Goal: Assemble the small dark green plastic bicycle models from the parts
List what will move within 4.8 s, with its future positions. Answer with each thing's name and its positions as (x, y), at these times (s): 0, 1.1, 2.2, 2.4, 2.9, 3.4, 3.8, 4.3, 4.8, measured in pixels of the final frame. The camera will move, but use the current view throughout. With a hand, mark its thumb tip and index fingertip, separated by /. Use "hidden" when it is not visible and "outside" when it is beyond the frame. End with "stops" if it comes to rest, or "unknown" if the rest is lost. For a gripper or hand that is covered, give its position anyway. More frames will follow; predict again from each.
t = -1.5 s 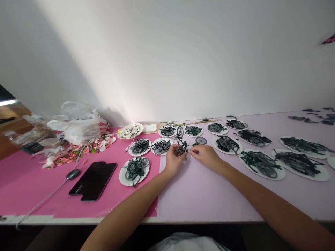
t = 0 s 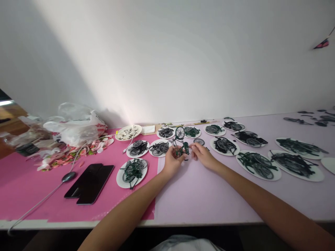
left hand: (188, 155)/(180, 149) (187, 154)/(181, 148) (182, 146)/(184, 153) (183, 147)/(184, 154) (186, 149)/(183, 154) stops
right hand: (192, 146)/(190, 149) (191, 146)/(195, 149) (189, 151)/(189, 154) stops

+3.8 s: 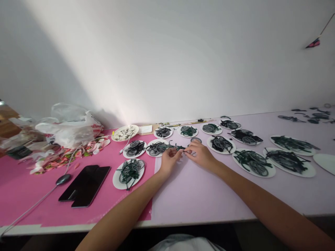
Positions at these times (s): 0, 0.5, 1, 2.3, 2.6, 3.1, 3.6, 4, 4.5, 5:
left hand: (183, 149)/(178, 152) (183, 149)/(179, 152) (182, 149)/(181, 153) (181, 148)/(181, 153) (182, 148)/(180, 152) (181, 147)/(182, 152) (180, 144)/(181, 149) (179, 143)/(180, 149) stops
right hand: (186, 152)/(185, 153) (186, 152)/(185, 153) (186, 152)/(186, 153) (187, 151)/(186, 152) (187, 152)/(186, 152) (188, 151)/(187, 152) (191, 149)/(192, 150) (194, 147)/(194, 150) (192, 149)/(189, 151) (191, 149)/(189, 150)

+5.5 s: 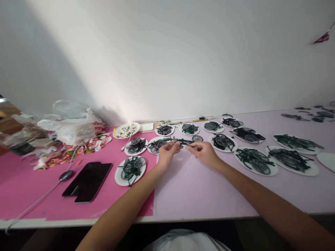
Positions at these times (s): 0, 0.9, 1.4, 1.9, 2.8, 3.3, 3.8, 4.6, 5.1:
dark green model bicycle frame with front wheel: (179, 141) (179, 142) (179, 142) (179, 142) (182, 146) (183, 146) (184, 146) (185, 147) (182, 145)
left hand: (181, 142)/(179, 145) (181, 143)/(178, 146) (181, 143)/(178, 146) (180, 142)/(176, 145) (185, 148)/(180, 149) (188, 151)/(184, 153) (188, 151)/(184, 154) (191, 153)/(186, 155) (187, 149)/(183, 151)
right hand: (187, 148)/(188, 150) (186, 148)/(187, 151) (185, 150)/(186, 152) (198, 146)/(194, 144) (198, 145)/(197, 143) (197, 144)/(197, 140) (198, 142)/(198, 143) (196, 144)/(197, 141) (201, 137)/(199, 136)

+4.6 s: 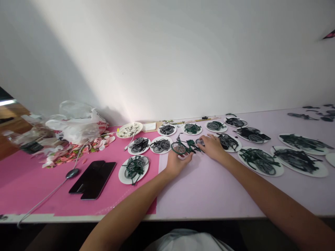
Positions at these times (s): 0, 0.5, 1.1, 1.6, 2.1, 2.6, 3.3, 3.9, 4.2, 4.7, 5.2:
dark green model bicycle frame with front wheel: (187, 146) (185, 145) (185, 144) (181, 143) stops
small black spoked bicycle wheel: (200, 142) (203, 137) (202, 134) (194, 142) (194, 142) (194, 142) (194, 145) stops
left hand: (194, 153)/(189, 154) (190, 149)/(186, 150) (186, 145)/(183, 149) (180, 142)/(178, 145) stops
right hand: (198, 143)/(200, 141) (204, 137)/(201, 135) (202, 135)/(199, 133) (194, 143)/(194, 143) (194, 144)/(192, 143) (195, 144)/(192, 143) (194, 145)/(192, 146) stops

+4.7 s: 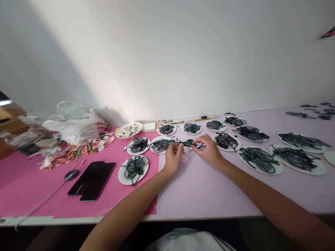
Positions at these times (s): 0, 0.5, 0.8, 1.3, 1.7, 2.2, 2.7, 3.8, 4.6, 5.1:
left hand: (183, 143)/(180, 146) (182, 143)/(179, 146) (181, 142)/(179, 146) (180, 142)/(178, 146) (180, 142)/(178, 146) (182, 144)/(180, 147) (183, 144)/(180, 148) (182, 144)/(180, 147) (185, 142)/(190, 151) (187, 143)/(189, 150)
right hand: (193, 145)/(194, 145) (192, 146)/(193, 146) (192, 146)/(193, 147) (190, 147)/(192, 147) (189, 150)/(190, 145) (187, 154)/(187, 146) (188, 152)/(188, 147) (189, 148)/(193, 146) (194, 145)/(192, 148) (191, 148)/(188, 150)

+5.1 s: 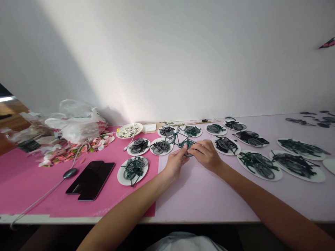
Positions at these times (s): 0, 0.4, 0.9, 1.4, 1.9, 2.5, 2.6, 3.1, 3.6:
small black spoked bicycle wheel: (189, 149) (183, 147) stops
left hand: (188, 146)/(189, 153) (183, 144)/(182, 150) (184, 147)/(182, 154) stops
right hand: (191, 150)/(188, 153) (196, 147)/(185, 146) (197, 151)/(197, 152) (204, 146)/(203, 148) (195, 149)/(194, 149) (193, 151)/(192, 149) (193, 151)/(192, 150) (193, 150)/(191, 150) (196, 144)/(195, 143)

